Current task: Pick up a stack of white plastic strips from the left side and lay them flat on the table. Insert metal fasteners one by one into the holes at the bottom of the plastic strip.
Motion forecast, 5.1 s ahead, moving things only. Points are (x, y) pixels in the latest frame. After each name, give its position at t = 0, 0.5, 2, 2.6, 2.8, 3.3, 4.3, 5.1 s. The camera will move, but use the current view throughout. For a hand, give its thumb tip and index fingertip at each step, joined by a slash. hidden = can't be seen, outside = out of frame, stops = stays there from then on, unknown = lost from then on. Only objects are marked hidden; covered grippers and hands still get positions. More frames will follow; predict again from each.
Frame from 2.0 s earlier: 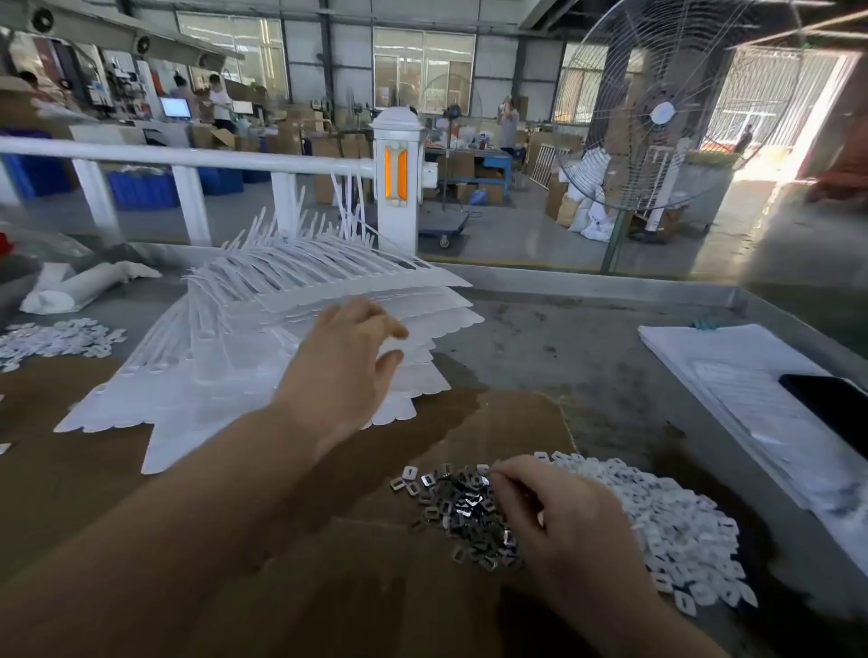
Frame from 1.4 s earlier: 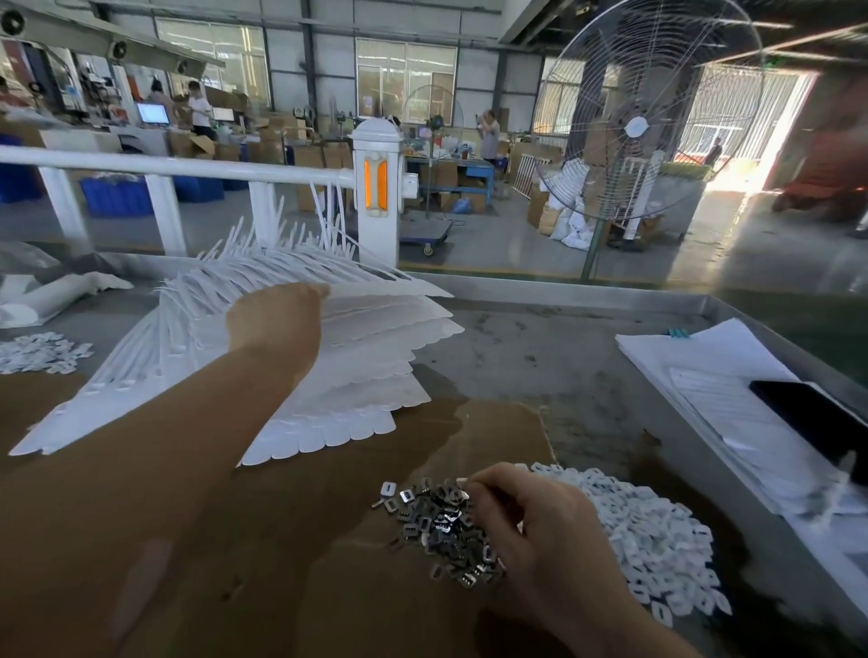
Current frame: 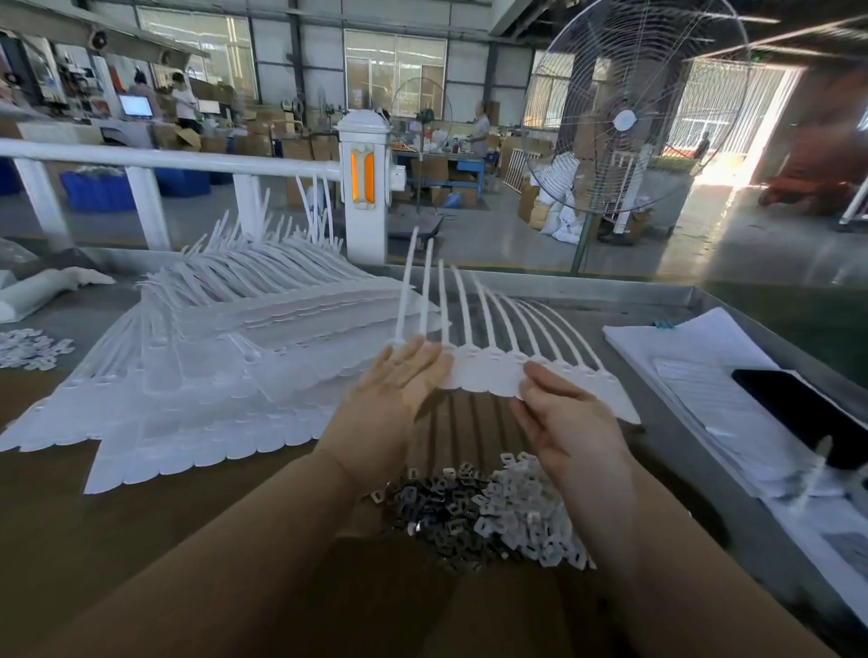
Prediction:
white plastic seal strip sheet: (499, 355) (504, 373) (501, 382) (485, 396) (481, 399) (480, 399) (473, 403) (477, 406)
left hand: (442, 408)/(451, 348) (388, 414)/(415, 385) (409, 390)/(424, 378) (375, 421)/(393, 401) (377, 412)/(390, 395) (383, 417)/(385, 393) (410, 414)/(418, 398) (434, 429)/(433, 395)
right hand: (513, 384)/(517, 368) (526, 403)/(523, 385) (538, 413)/(524, 396) (514, 425)/(499, 410) (514, 424)/(495, 405) (510, 422)/(501, 404) (519, 433)/(490, 401) (527, 438)/(504, 416)

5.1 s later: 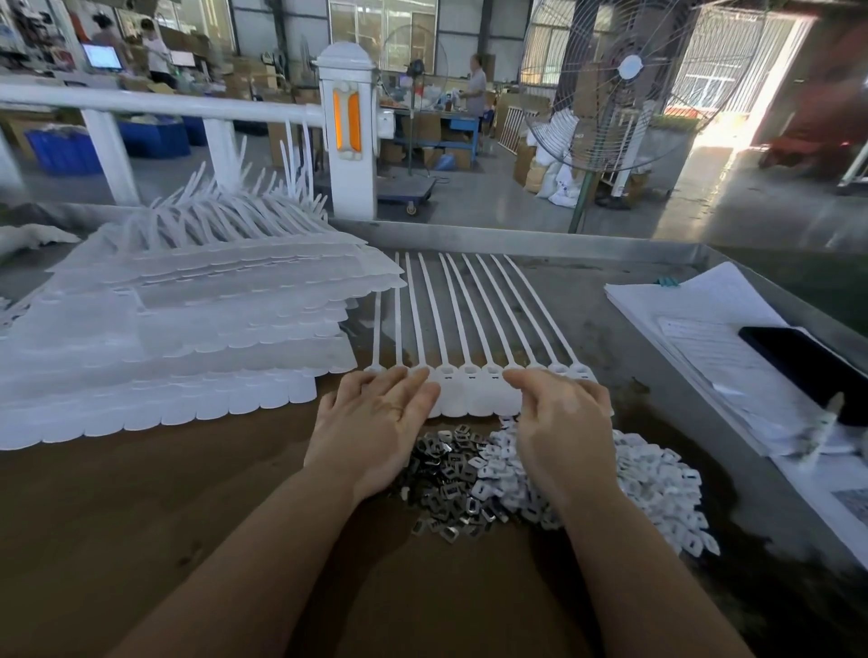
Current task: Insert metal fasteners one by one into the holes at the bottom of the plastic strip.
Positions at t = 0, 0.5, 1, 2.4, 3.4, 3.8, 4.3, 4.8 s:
white plastic seal strip sheet: (475, 364) (480, 375) (483, 379) stops
small metal fastener: hidden hidden (432, 443) (377, 380) stops
left hand: (429, 388)/(427, 355) (408, 372)/(432, 382) (433, 431)/(442, 437) (368, 370)/(376, 374) (371, 375)/(372, 382) (360, 377)/(369, 374) (366, 380)/(370, 380) (362, 376)/(368, 365)
right hand: (528, 397)/(503, 375) (493, 396)/(477, 389) (490, 403)/(477, 401) stops

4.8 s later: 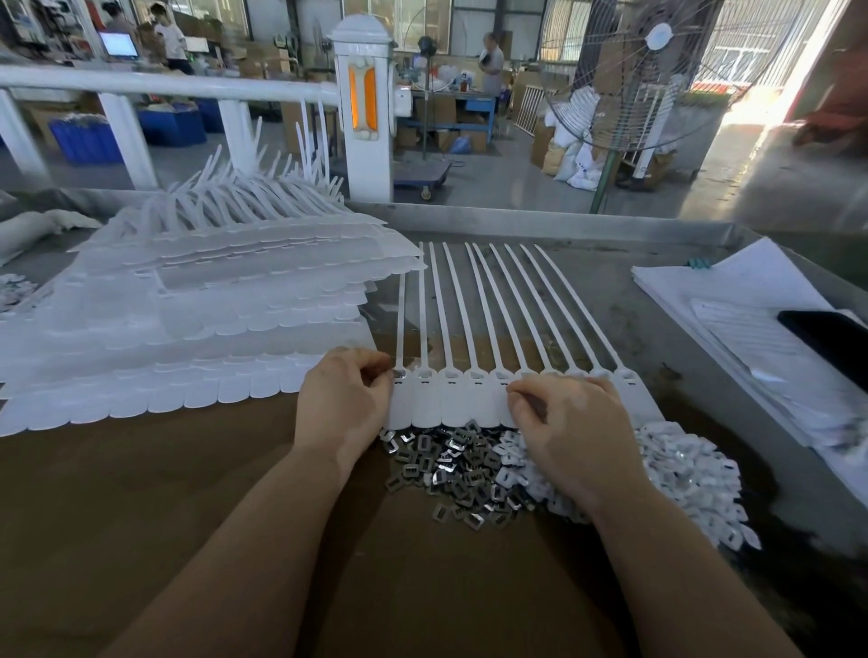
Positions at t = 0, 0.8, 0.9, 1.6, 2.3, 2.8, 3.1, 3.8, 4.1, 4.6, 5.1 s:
left hand: (384, 360)/(389, 349) (389, 355)/(395, 360) (390, 356)/(396, 363) (384, 357)/(396, 356) (378, 356)/(399, 357) (375, 357)/(400, 365) (371, 356)/(394, 363) (370, 359)/(399, 362) (369, 361)/(396, 361) (367, 366)/(396, 357) (363, 366)/(393, 361)

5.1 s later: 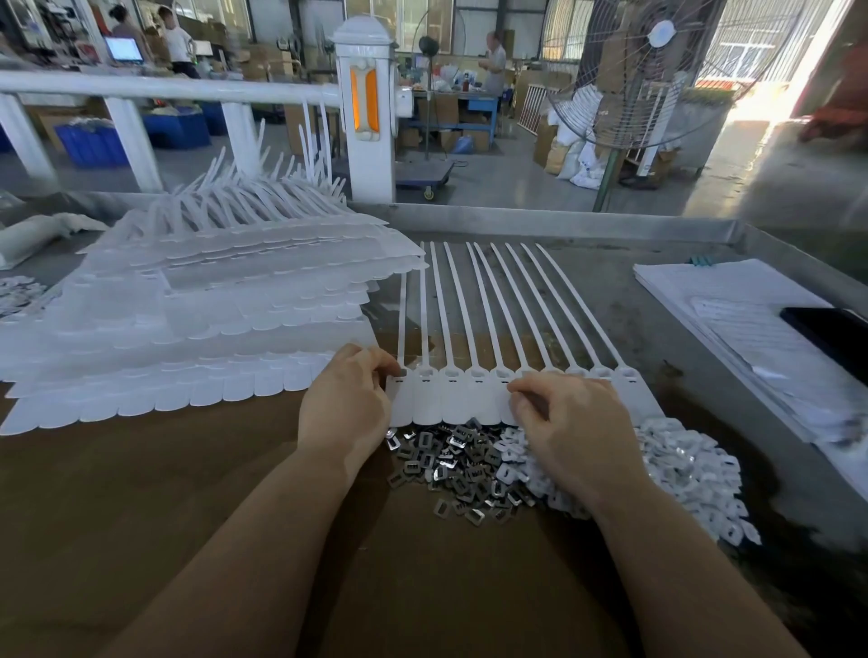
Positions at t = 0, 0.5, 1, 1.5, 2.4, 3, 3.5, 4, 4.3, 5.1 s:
small metal fastener: hidden hidden hidden (469, 430) (420, 366) (425, 370) (426, 372) (420, 370) (418, 364) (414, 358)
left hand: (365, 365)/(394, 360) (385, 358)/(396, 353) (438, 390)/(448, 393) (470, 432)/(483, 422) (414, 353)/(420, 354) (421, 355)/(428, 356) (429, 368)/(436, 364) (402, 362)/(419, 353) (409, 351)/(414, 347) (409, 348)/(415, 347)

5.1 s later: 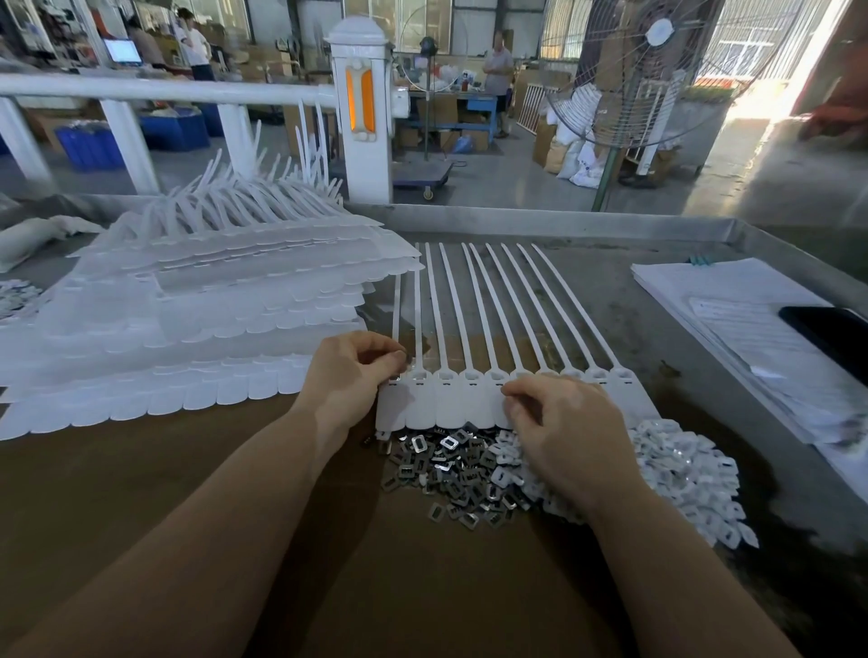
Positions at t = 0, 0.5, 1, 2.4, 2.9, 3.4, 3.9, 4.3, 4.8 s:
small metal fastener: (408, 360) (417, 365) (422, 372) hidden hidden hidden hidden hidden hidden
small metal fastener: hidden hidden hidden hidden (466, 441) (449, 405) (440, 368) (441, 371) (443, 375)
left hand: (403, 350)/(409, 349) (409, 352)/(420, 351) (419, 359)/(427, 357) (458, 405)/(469, 404) (466, 444)/(470, 436) (451, 398)/(450, 403) (440, 347)/(433, 358) (441, 356)/(435, 372) (449, 370)/(437, 372)

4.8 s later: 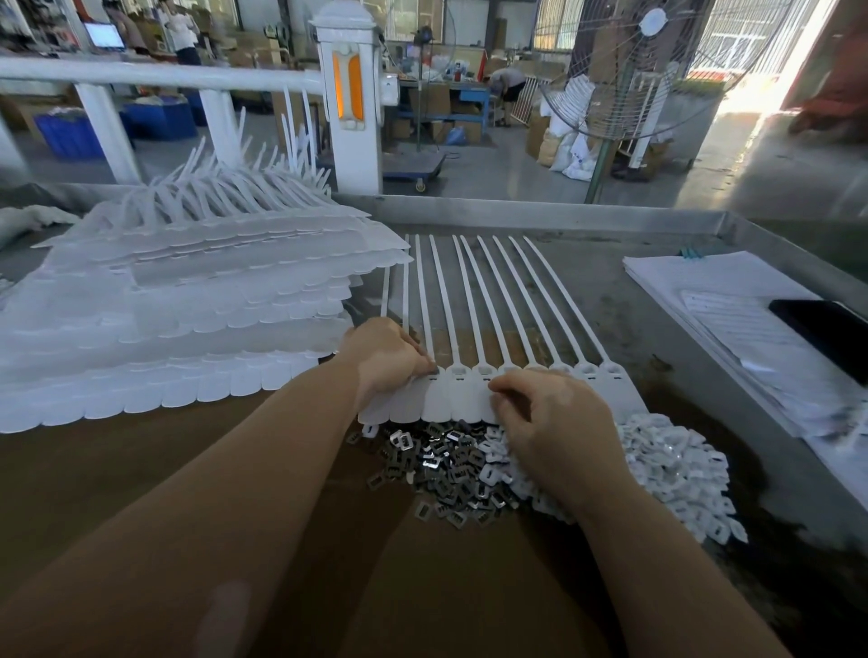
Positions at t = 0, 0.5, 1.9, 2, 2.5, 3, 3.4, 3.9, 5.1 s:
left hand: (439, 364)/(427, 366) (419, 343)/(429, 347) (385, 362)/(379, 335) (384, 363)/(379, 330) (388, 368)/(382, 334) (387, 378)/(390, 330) (388, 375)/(391, 331) (391, 375)/(393, 333) (396, 375)/(400, 338)
right hand: (492, 388)/(485, 381) (493, 386)/(485, 377) (491, 386)/(483, 392) (493, 379)/(488, 379) (516, 342)/(510, 354) (483, 366)/(440, 342) (473, 370)/(426, 355) (458, 372)/(438, 363) (450, 400)/(452, 410)

